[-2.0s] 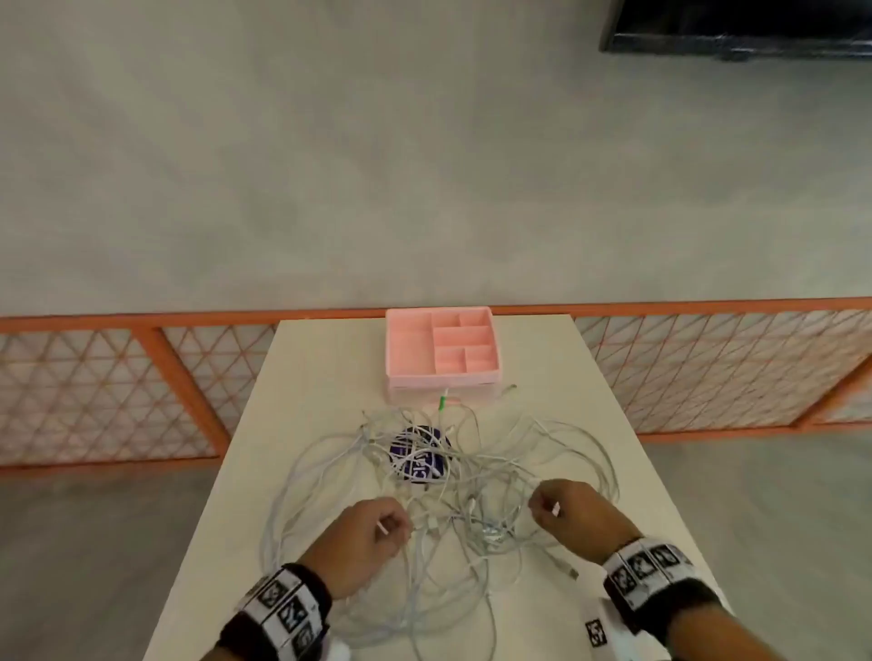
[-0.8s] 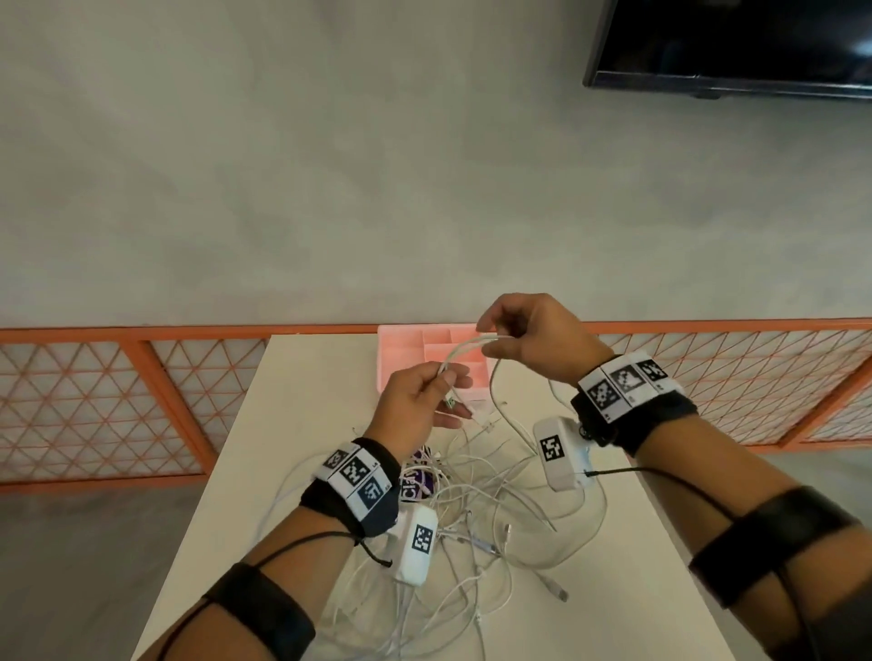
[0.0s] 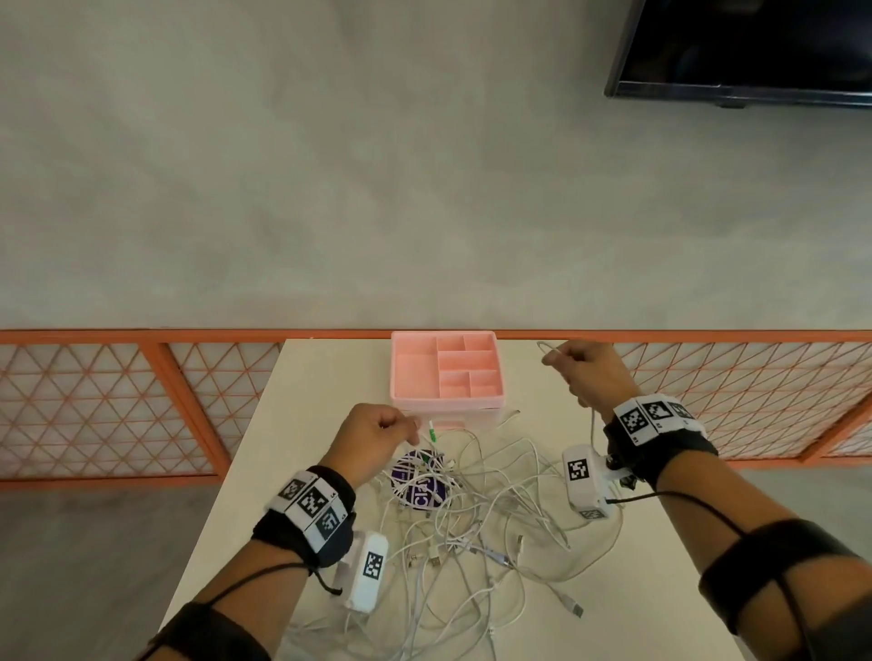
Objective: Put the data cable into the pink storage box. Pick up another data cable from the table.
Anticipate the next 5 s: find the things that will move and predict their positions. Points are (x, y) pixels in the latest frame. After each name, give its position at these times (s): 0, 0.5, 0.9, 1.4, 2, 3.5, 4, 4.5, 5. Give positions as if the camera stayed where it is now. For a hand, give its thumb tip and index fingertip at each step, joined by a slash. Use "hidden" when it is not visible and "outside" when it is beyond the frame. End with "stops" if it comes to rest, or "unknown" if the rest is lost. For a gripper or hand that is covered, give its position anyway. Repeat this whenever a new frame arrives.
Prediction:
bunch of white data cables: (548, 349) (439, 432) (433, 453) (472, 407) (488, 357) (457, 429) (455, 499) (475, 510) (435, 517)
left hand: (414, 419)/(416, 440) (413, 387)/(432, 395) (306, 345)/(316, 353) (441, 370)/(459, 362) (412, 404)/(428, 428) (428, 371)/(450, 376) (349, 411)/(373, 420) (370, 439)/(390, 454) (375, 498)/(391, 514)
right hand: (549, 356)/(548, 365) (456, 448)/(455, 464) (588, 501)/(590, 509) (516, 408)/(499, 411) (610, 322)/(592, 300) (471, 436)/(464, 461) (549, 517)/(552, 537) (662, 538)/(656, 548) (502, 499)/(489, 509)

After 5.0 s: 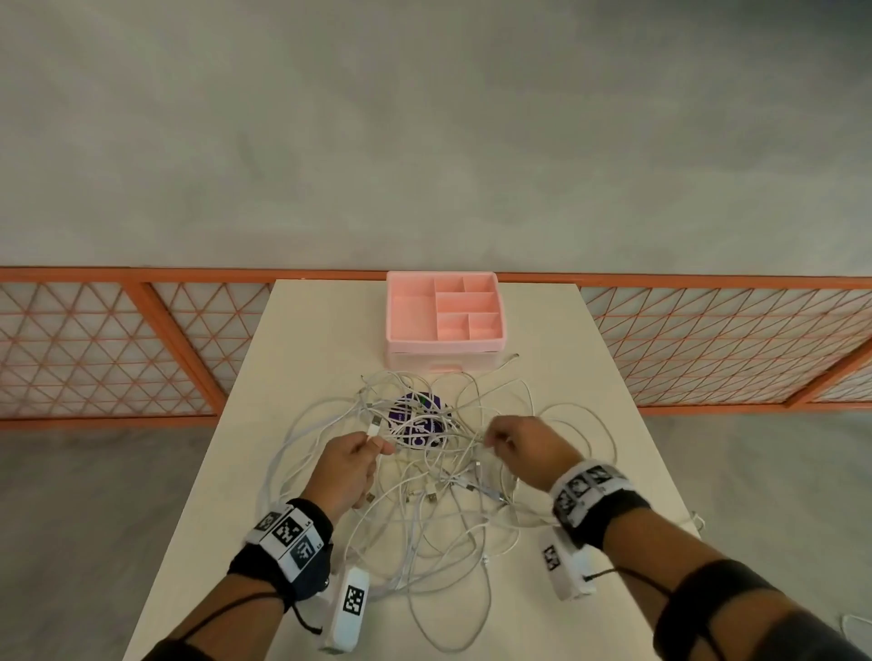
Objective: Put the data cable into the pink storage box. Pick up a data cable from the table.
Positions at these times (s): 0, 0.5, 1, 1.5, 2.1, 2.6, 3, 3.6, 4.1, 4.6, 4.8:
bunch of white data cables: (433, 457) (396, 478) (398, 474) (426, 428) (425, 427) (401, 427) (423, 415) (427, 424) (439, 424) (441, 429) (431, 424)
left hand: (373, 438)/(389, 453) (357, 446)/(372, 464) (366, 441)/(381, 457) (414, 398)/(430, 400) (413, 352)/(430, 369) (374, 310)/(395, 327) (403, 363)/(422, 373) (408, 389)/(420, 406) (421, 398)/(428, 412) (433, 423)/(432, 432) (413, 405)/(408, 422)
right hand: (501, 439)/(488, 449) (446, 504)/(428, 493) (437, 481)/(438, 484) (429, 394)/(427, 382) (424, 374)/(422, 373) (426, 471)/(409, 479) (436, 371)/(429, 366) (443, 393)/(447, 406) (502, 371)/(482, 358) (470, 344)/(473, 358) (549, 294)/(534, 297)

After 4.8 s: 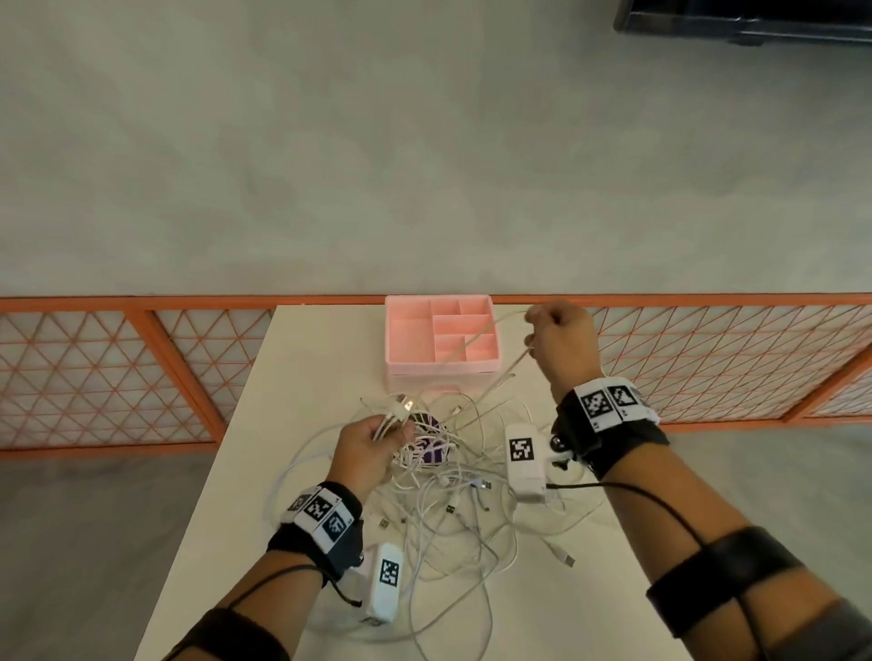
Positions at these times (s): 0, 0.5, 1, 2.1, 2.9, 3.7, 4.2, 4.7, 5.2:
bunch of white data cables: (429, 443) (432, 449) (430, 446) (420, 461) (426, 428) (459, 463) (441, 480) (430, 496) (442, 495)
left hand: (412, 425)/(407, 442) (424, 429)/(422, 444) (420, 426)/(420, 431) (360, 391)/(376, 414) (381, 359)/(389, 371) (375, 400)/(392, 409) (412, 429)/(430, 434) (420, 446)/(428, 448) (387, 445)/(388, 461)
right hand: (539, 316)/(525, 318) (438, 407)/(445, 411) (480, 361)/(480, 370) (663, 291)/(651, 284) (441, 426)/(458, 448) (707, 472)/(726, 495) (613, 437)/(600, 421) (406, 429)/(404, 394) (505, 500)/(540, 526)

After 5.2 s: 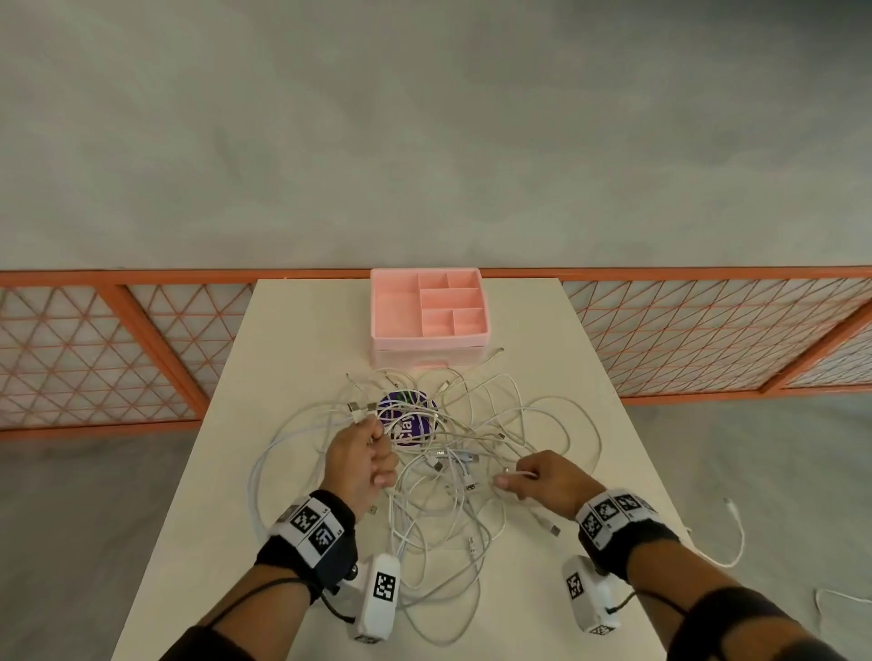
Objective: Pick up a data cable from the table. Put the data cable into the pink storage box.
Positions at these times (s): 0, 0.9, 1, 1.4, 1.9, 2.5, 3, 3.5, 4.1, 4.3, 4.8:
bunch of white data cables: (429, 470) (397, 456) (396, 456) (403, 454) (411, 441) (419, 430) (422, 436) (424, 434) (435, 447) (445, 448) (440, 413)
left hand: (373, 421)/(374, 438) (366, 421)/(371, 424) (359, 416)/(363, 419) (344, 402)/(358, 402) (357, 362)/(359, 374) (387, 394)/(386, 402) (416, 387)/(414, 399) (414, 384)/(412, 402) (380, 380)/(395, 393) (416, 374)/(432, 378) (343, 339)/(344, 327)
right hand: (493, 474)/(527, 498) (402, 456)/(405, 477) (410, 457)/(412, 476) (429, 471)/(435, 481) (498, 390)/(501, 407) (539, 308)/(528, 288) (428, 389)/(436, 397) (524, 316)/(522, 327) (637, 417)/(638, 431) (518, 396)/(528, 388) (520, 449)/(549, 475)

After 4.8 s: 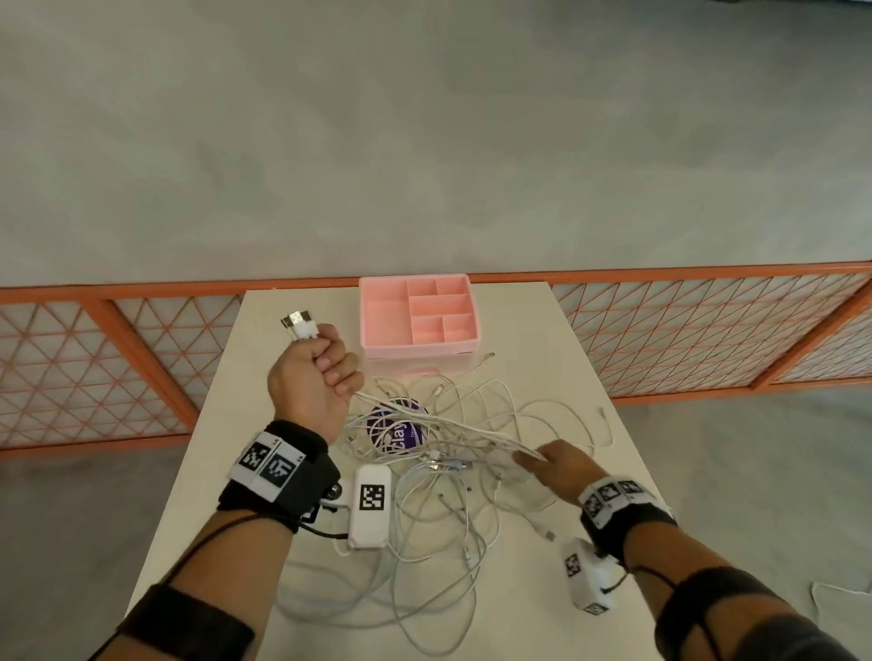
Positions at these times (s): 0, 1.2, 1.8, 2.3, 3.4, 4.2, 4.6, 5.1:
bunch of white data cables: (429, 421) (436, 489) (412, 500) (396, 510) (410, 466) (402, 455) (404, 455) (389, 427)
left hand: (330, 350)/(330, 338) (423, 448)/(436, 444) (374, 474)/(384, 469) (361, 482)/(372, 478) (373, 422)/(384, 414) (365, 392)/(382, 388) (369, 392)/(379, 400) (268, 365)/(282, 369)
right hand: (512, 454)/(541, 480) (454, 406)/(449, 386) (455, 417)/(441, 414) (441, 463)/(432, 460) (476, 196)/(486, 202) (385, 399)/(369, 395) (387, 413)/(369, 404) (490, 436)/(493, 441)

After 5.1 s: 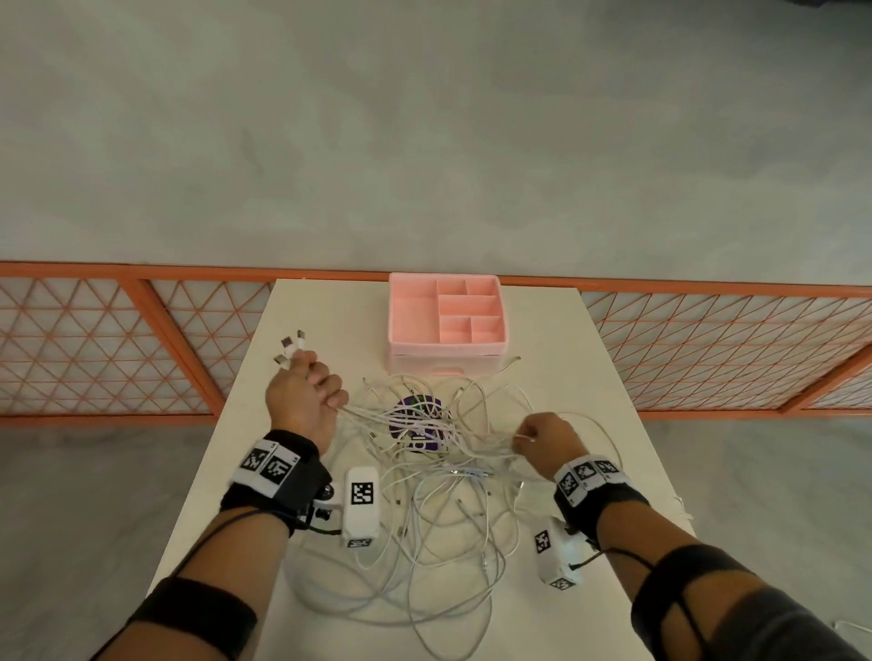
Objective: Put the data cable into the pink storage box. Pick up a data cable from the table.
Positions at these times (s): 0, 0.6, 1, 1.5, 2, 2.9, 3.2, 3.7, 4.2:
bunch of white data cables: (416, 425) (440, 433) (436, 431) (424, 423) (430, 428) (424, 416) (425, 414) (432, 420) (425, 413)
left hand: (301, 356)/(315, 361) (439, 359)/(438, 364) (437, 363)/(438, 368) (394, 347)/(392, 351) (421, 353)/(408, 358) (419, 331)/(421, 341) (427, 315)/(431, 326) (433, 336)/(434, 339) (432, 337)/(423, 337)
right hand: (516, 443)/(518, 448) (453, 349)/(454, 367) (444, 371)/(449, 367) (491, 422)/(492, 427) (500, 337)/(495, 348) (443, 399)/(433, 388) (433, 385)/(429, 391) (465, 249)/(454, 269) (451, 326)/(446, 323)

